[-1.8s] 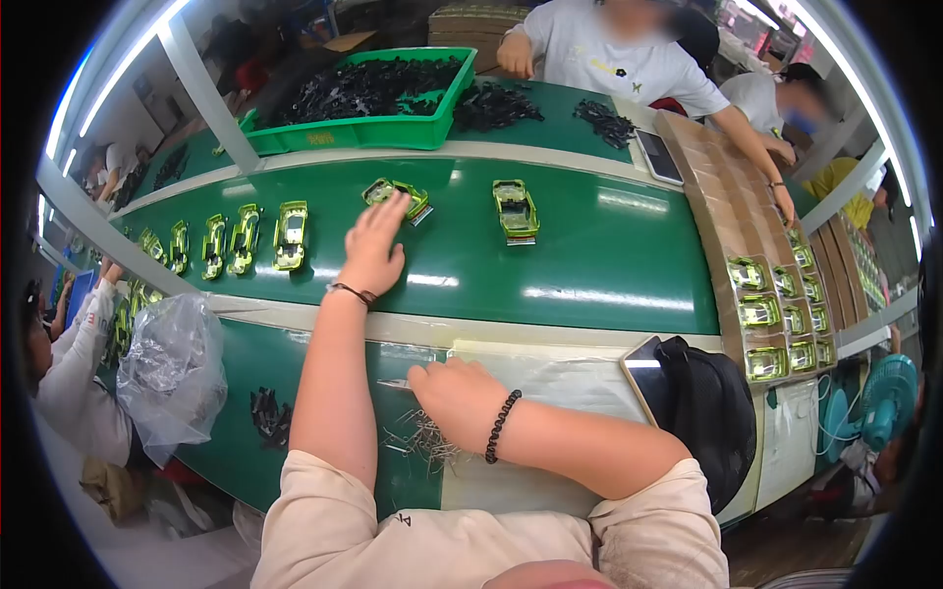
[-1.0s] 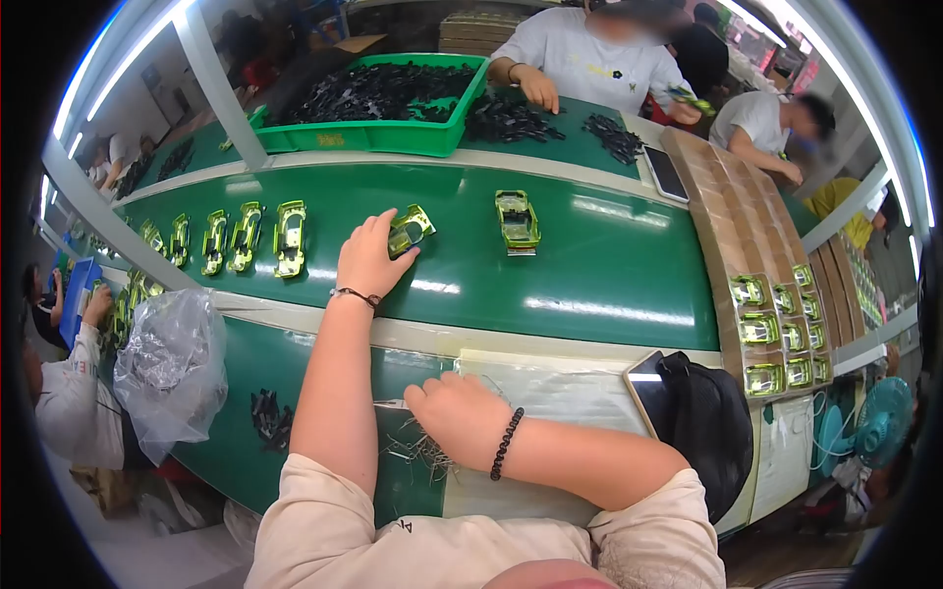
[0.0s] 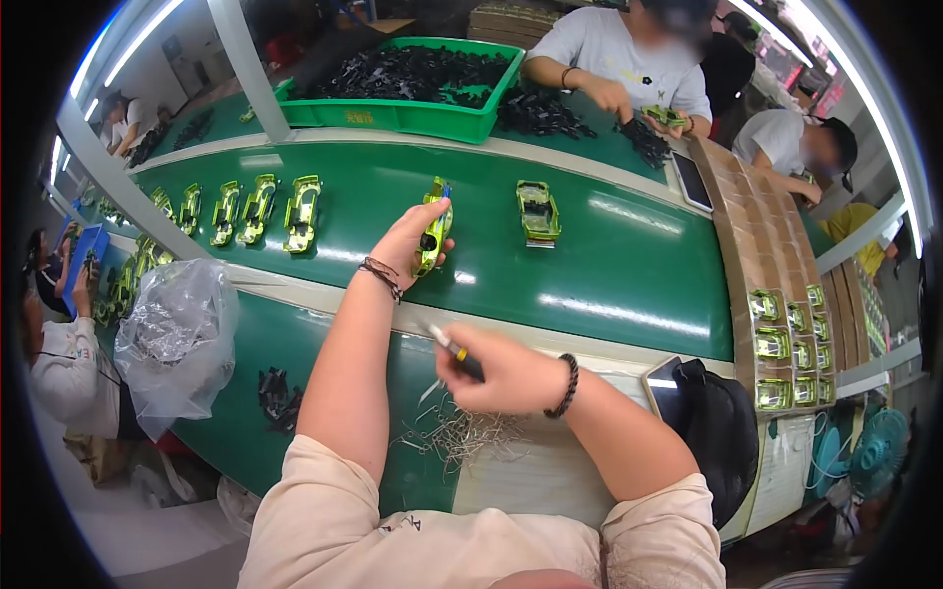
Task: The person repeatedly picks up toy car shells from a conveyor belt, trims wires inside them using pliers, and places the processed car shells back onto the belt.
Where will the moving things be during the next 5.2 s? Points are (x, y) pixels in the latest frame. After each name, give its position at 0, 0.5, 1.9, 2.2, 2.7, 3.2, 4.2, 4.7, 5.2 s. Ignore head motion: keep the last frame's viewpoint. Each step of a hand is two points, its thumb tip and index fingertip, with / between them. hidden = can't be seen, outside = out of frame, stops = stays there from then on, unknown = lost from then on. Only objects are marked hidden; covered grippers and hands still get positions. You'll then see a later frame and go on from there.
green toy car shell: (433, 227) (490, 231) (494, 219) (494, 218) (498, 219) (504, 228) (494, 210) stops
black and yellow pliers: (454, 349) (551, 241) (539, 248) (540, 253) (520, 263) (537, 253) (519, 265) (514, 267) (512, 272)
left hand: (444, 197)/(444, 211) (474, 249)/(480, 196) (481, 268)/(493, 199) (482, 266)/(492, 197) (502, 256)/(496, 195) (502, 260)/(504, 198) (487, 243)/(481, 185) (478, 243)/(476, 191) (479, 248)/(479, 196)
right hand: (454, 392)/(449, 369) (521, 258)/(535, 242) (514, 266)/(524, 248) (513, 267)/(523, 250) (511, 274)/(512, 255) (519, 267)/(536, 245) (525, 282)/(522, 254) (519, 284)/(518, 256) (518, 288)/(515, 259)

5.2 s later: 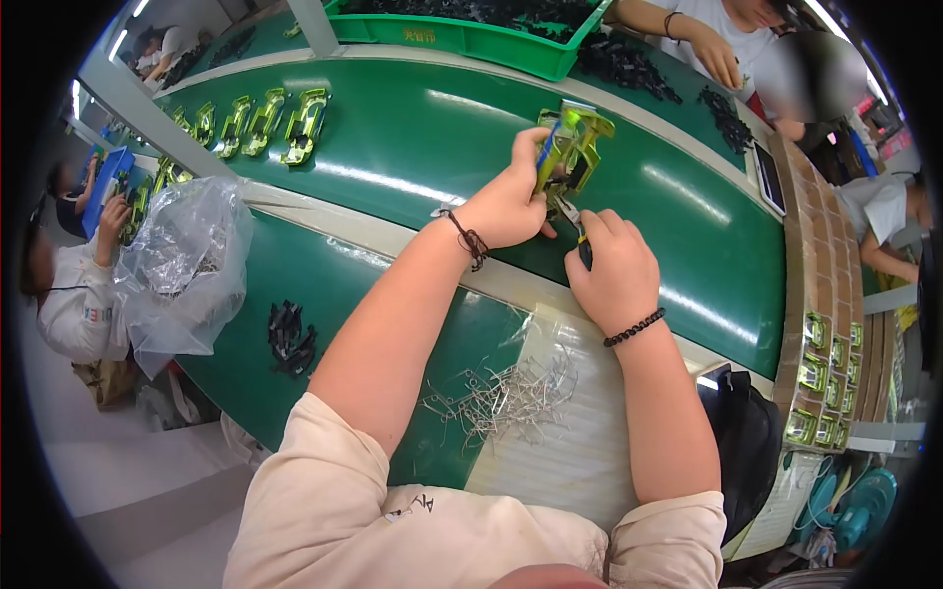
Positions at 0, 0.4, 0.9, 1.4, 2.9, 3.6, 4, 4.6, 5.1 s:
green toy car shell: (570, 155) (408, 103) (354, 128) stops
green toy car shell: (608, 165) (608, 165) (608, 165) (541, 146) (596, 182) (608, 190) (614, 193) (603, 167) (621, 187)
black and yellow pliers: (579, 231) (501, 322) (482, 354) (474, 374) (656, 230) (649, 237) (648, 234) (619, 239) (626, 245)
left hand: (544, 195)/(553, 133) (406, 125)/(388, 106) (511, 153)/(504, 105) (533, 198)/(512, 177) (565, 218)/(588, 155) (579, 222)/(601, 163) (596, 225)/(597, 163) (589, 199)/(584, 133) (593, 220)/(604, 157)
right hand: (583, 252)/(586, 217) (504, 342)/(512, 322) (498, 381)/(508, 364) (494, 401)/(502, 383) (608, 228)/(635, 227) (607, 241)/(633, 240) (614, 242)/(636, 239) (608, 260)/(619, 241) (629, 267)/(633, 237)

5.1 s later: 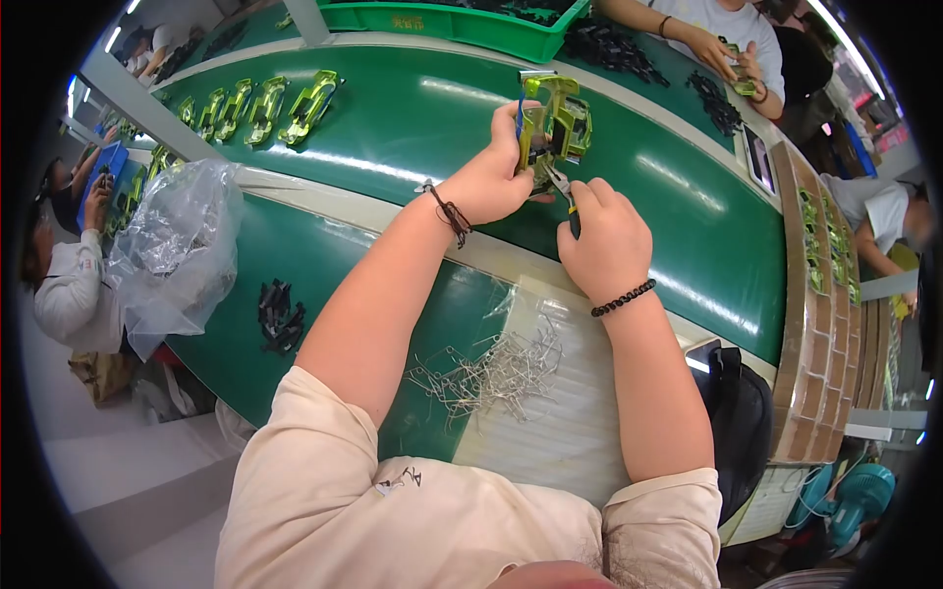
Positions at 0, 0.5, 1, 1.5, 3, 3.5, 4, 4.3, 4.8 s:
green toy car shell: (544, 133) (541, 128) (388, 94) (384, 103) stops
green toy car shell: (576, 127) (576, 127) (576, 127) (556, 135) (480, 124) (583, 153) (585, 155) (587, 159) (593, 157)
black and yellow pliers: (567, 199) (571, 196) (550, 230) (469, 356) (545, 264) (638, 201) stops
left hand: (530, 174)/(539, 110) (533, 164)/(530, 102) (400, 114)/(361, 93) (538, 183)/(528, 148) (444, 103)/(493, 109) (559, 187)/(582, 121) (567, 198)/(581, 119) (584, 202)/(586, 125) (584, 196)/(588, 121)
right hand: (572, 222)/(574, 190) (576, 221)/(579, 188) (551, 237)/(542, 220) (509, 367)/(499, 354) (541, 312)/(533, 286) (595, 207)/(617, 199) (595, 211)/(614, 201) (598, 210)/(615, 200) (604, 206)/(628, 200)

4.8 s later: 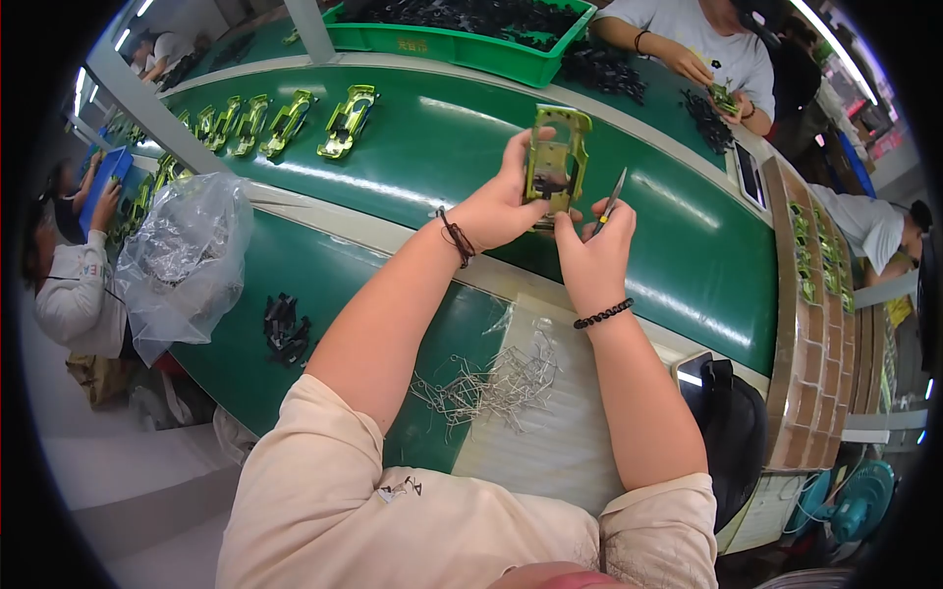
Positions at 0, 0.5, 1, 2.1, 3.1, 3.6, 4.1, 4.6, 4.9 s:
green toy car shell: (554, 165) (541, 148) (555, 165) (522, 150) (375, 125) stops
green toy car shell: hidden hidden hidden hidden hidden (753, 168) (753, 168) (695, 210) (682, 202)
black and yellow pliers: (606, 214) (560, 224) (557, 229) (573, 211) (614, 206) (599, 203) (598, 200) (677, 204) (667, 199)
pile of metal wires: (489, 387) (489, 387) (489, 387) (489, 387) (489, 387) (489, 387) (556, 366) (533, 363) (533, 363)
left hand: (547, 205)/(550, 129) (530, 186)/(524, 115) (528, 202)/(544, 141) (509, 180)/(514, 119) (509, 216)/(513, 58) (481, 473)/(471, 364) (572, 410)/(594, 373) (603, 335)/(616, 301) (545, 169)/(563, 176)
right hand: (570, 215)/(595, 208) (551, 241)/(556, 234) (557, 250)/(562, 232) (576, 231)/(582, 218) (606, 210)/(605, 201) (592, 212)/(590, 201) (592, 206)/(590, 201) (658, 207)/(666, 206) (654, 208)/(655, 208)

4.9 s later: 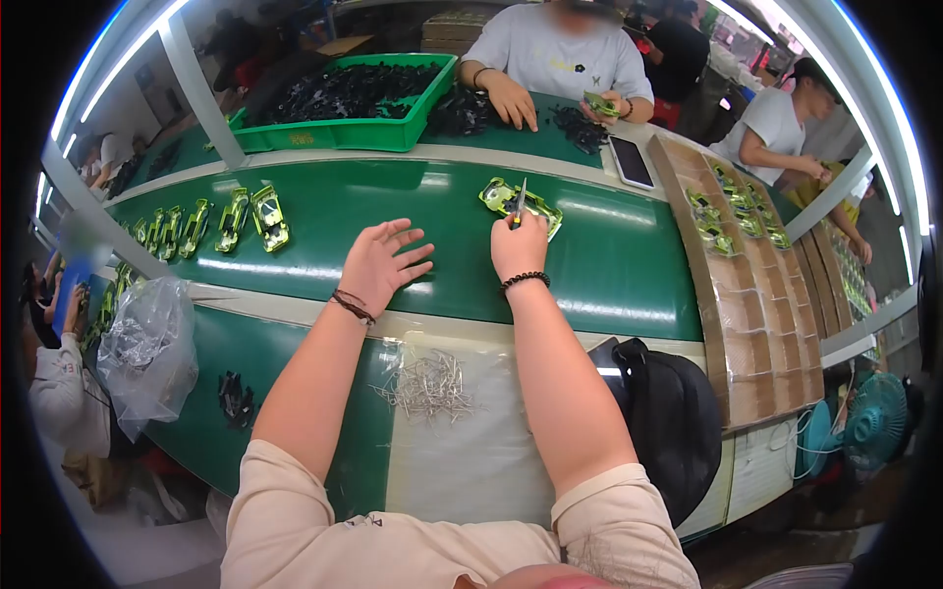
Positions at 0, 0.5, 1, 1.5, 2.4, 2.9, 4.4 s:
green toy car shell: (520, 208) (401, 251) (349, 219) (340, 216) (350, 211) (400, 231) (385, 219)
black and yellow pliers: (519, 211) (443, 239) (377, 347) (373, 363) (377, 346) (481, 239) (456, 243)
left hand: (384, 222)/(409, 222) (391, 219)/(431, 237) (335, 215)/(367, 204) (331, 209)/(353, 200) (357, 212)/(369, 200) (417, 237)/(413, 217) (389, 254)/(397, 192)
right hand: (507, 222)/(511, 222) (434, 254)/(432, 250) (389, 377)/(397, 361) (406, 383)/(399, 369) (389, 364)/(379, 360) (439, 242)/(458, 240) (420, 250)/(437, 252)

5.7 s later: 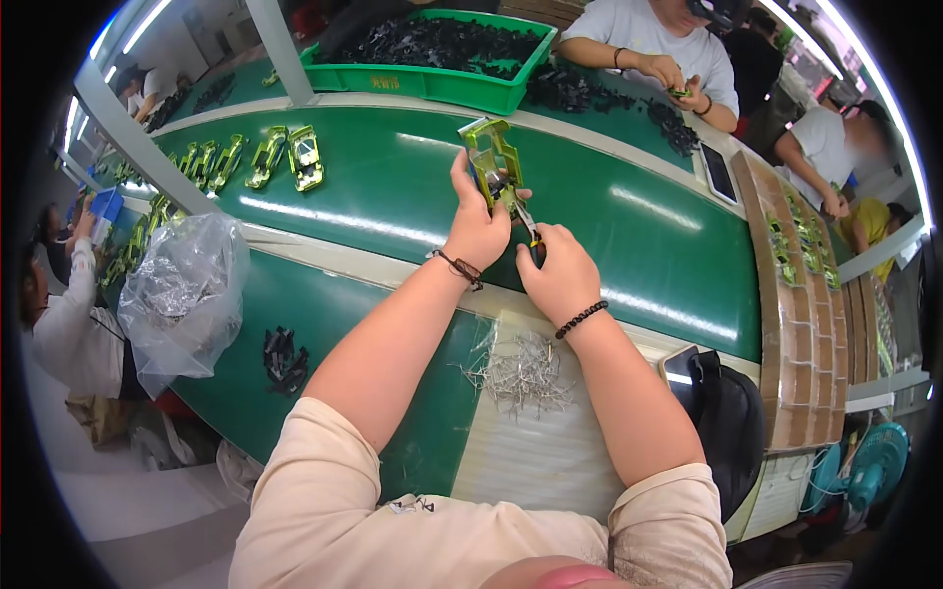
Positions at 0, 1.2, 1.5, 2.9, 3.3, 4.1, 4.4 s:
green toy car shell: (494, 165) (495, 173) (458, 173) (378, 157) stops
green toy car shell: hidden hidden (695, 138) (522, 222) (476, 187) (474, 170) (478, 164)
black and yellow pliers: (532, 233) (535, 231) (534, 234) (587, 207) (473, 322) (463, 344) (495, 295)
left hand: (502, 205)/(474, 146) (495, 211)/(473, 156) (468, 198)/(449, 168) (499, 179)/(532, 188) (453, 162)/(479, 167) (456, 157)/(474, 148) (462, 166)/(470, 139)
right hand: (524, 247)/(538, 240) (538, 248)/(543, 236) (538, 250)/(541, 236) (566, 215)/(576, 207) (491, 351)/(489, 330) (501, 354)/(489, 343) (505, 329)/(496, 312)

